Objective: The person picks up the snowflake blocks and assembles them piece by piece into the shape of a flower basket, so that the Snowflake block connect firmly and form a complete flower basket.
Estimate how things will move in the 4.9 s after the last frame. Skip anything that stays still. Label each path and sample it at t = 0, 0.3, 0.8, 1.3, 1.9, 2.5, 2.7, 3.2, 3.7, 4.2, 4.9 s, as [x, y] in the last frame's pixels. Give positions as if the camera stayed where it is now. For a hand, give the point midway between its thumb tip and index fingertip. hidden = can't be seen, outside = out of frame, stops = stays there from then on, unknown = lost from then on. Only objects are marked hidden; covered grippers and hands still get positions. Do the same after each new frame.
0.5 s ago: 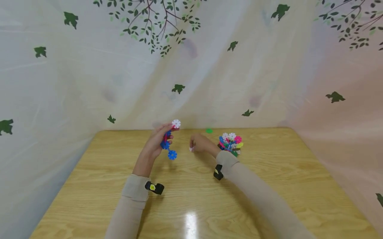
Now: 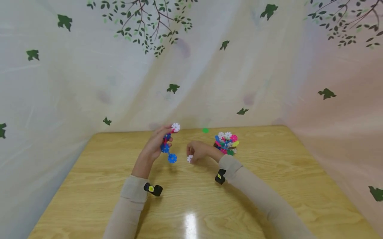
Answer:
blue, pink and white snowflake block chain: [168, 141] [169, 143] [172, 144] [173, 145] [174, 149] [172, 148] [171, 147] [163, 142] stops
white snowflake block: [190, 159] [188, 141] [189, 128] [188, 131] [187, 133] [186, 133] [186, 133] [175, 126] stops
green snowflake block: [205, 130] [205, 130] hidden hidden hidden hidden hidden hidden hidden hidden [194, 143]
left hand: [174, 127] [176, 129] [179, 130] [180, 131] [180, 134] [179, 133] [178, 132] [169, 128] stops
right hand: [190, 159] [188, 140] [190, 127] [189, 130] [189, 133] [187, 133] [186, 132] [195, 125] unknown

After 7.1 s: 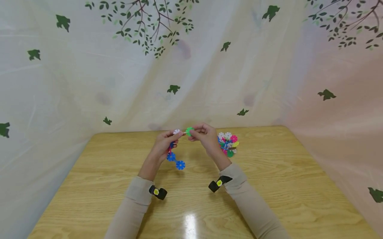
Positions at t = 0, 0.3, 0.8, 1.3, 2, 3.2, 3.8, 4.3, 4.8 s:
blue, pink and white snowflake block chain: [171, 148] [171, 148] [171, 148] [172, 143] [178, 132] [211, 112] [223, 122] [224, 126] [225, 126]
white snowflake block: [184, 133] [182, 133] [183, 133] [185, 130] [193, 123] [229, 112] [238, 125] [238, 128] [239, 129]
green snowflake block: [190, 131] [188, 132] [189, 132] [191, 130] [199, 124] [234, 118] [241, 128] [240, 131] [240, 133]
left hand: [183, 133] [181, 132] [182, 132] [183, 134] [188, 143] [206, 132] [215, 139] stops
right hand: [191, 130] [191, 131] [191, 131] [193, 129] [202, 123] [236, 118] [243, 128] [240, 131] [240, 133]

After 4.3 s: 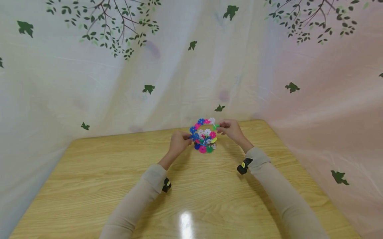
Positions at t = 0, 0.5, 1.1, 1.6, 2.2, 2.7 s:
white snowflake block: [214, 124] [216, 125] [215, 127] [213, 129] [209, 129] [208, 130]
green snowflake block: [216, 127] [217, 129] [216, 131] [213, 133] [209, 133] [208, 134]
multicolored snowflake block basket: [205, 141] [205, 141] [205, 141] [200, 143] [196, 143] [195, 142]
left hand: [193, 139] [193, 137] [192, 138] [189, 137] [184, 136] [183, 136]
right hand: [217, 127] [217, 129] [215, 131] [214, 133] [211, 135] [210, 135]

